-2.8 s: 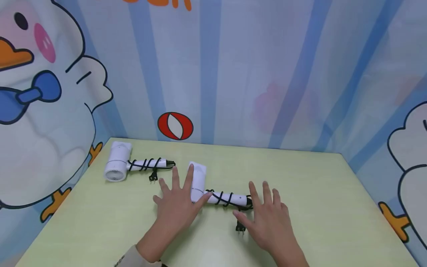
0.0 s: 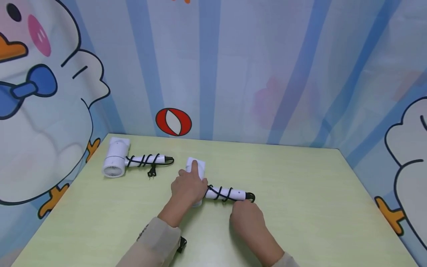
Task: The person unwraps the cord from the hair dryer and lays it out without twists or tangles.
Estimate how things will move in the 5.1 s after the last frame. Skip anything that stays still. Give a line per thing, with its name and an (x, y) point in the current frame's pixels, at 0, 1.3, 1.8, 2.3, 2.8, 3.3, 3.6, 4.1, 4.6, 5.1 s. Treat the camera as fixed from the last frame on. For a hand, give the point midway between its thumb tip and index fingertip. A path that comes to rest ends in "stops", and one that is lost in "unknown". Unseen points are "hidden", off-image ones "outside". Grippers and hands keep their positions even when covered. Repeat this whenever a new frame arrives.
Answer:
white hair dryer with black cord: (211, 192) (199, 184) (201, 192) (200, 190) (198, 186) (196, 184) stops
left hand: (201, 168) (189, 157) (192, 163) (190, 162) (187, 159) (186, 157) stops
right hand: (236, 208) (254, 191) (257, 176) (254, 177) (252, 185) (250, 195) (247, 202) (245, 206) (247, 203) (252, 198)

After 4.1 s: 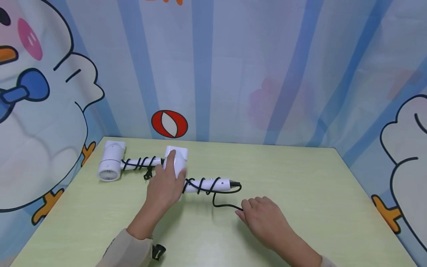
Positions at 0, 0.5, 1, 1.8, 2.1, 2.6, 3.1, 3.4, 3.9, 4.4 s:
white hair dryer with black cord: (191, 185) (190, 186) (190, 185) (190, 188) (190, 190) (193, 192) stops
right hand: (242, 208) (244, 204) (249, 199) (253, 189) (254, 184) (254, 176) (256, 170) (255, 169) (253, 168) (248, 172)

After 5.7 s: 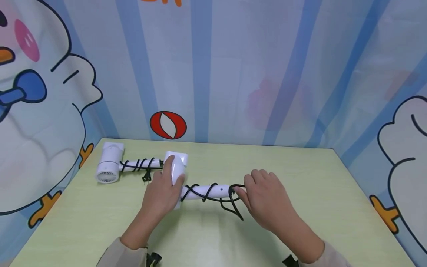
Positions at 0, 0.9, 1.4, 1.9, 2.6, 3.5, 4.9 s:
right hand: (241, 188) (238, 212) (237, 214) (239, 209) (241, 204) (244, 192) (244, 177)

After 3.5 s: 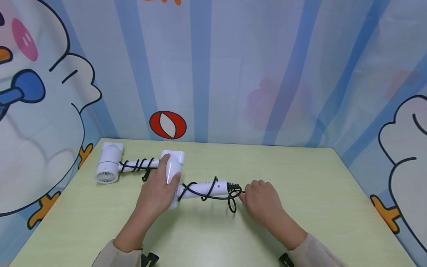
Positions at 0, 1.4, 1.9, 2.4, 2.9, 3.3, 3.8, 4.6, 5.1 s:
right hand: (244, 192) (244, 177) (245, 173) (246, 170) (245, 171) (245, 175) (242, 199) (244, 205) (268, 206)

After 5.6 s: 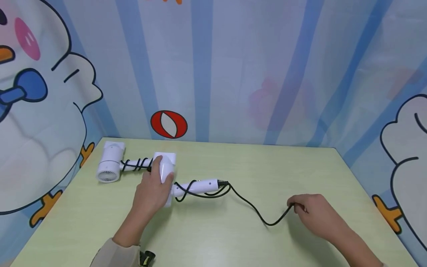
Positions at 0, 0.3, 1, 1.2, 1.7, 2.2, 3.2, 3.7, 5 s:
white hair dryer with black cord: (179, 189) (181, 191) (187, 196) stops
left hand: (169, 162) (170, 163) (178, 166) stops
right hand: (283, 199) (291, 196) (307, 184) (307, 183) (303, 179) (262, 176) (247, 182) (252, 181) (256, 183)

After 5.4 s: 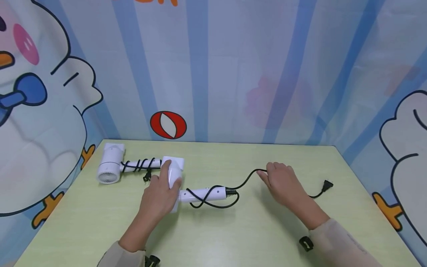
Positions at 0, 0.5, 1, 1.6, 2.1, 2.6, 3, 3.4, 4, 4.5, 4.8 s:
white hair dryer with black cord: (186, 195) (186, 195) (186, 195) (185, 192) (184, 189) (181, 185) (181, 186) (182, 187) (182, 188) stops
left hand: (177, 167) (177, 167) (176, 166) (176, 164) (173, 162) (170, 158) (169, 159) (170, 160) stops
right hand: (260, 174) (263, 170) (263, 176) (260, 187) (256, 197) (257, 199) (256, 198) (257, 191) (259, 178) (260, 176) (261, 171)

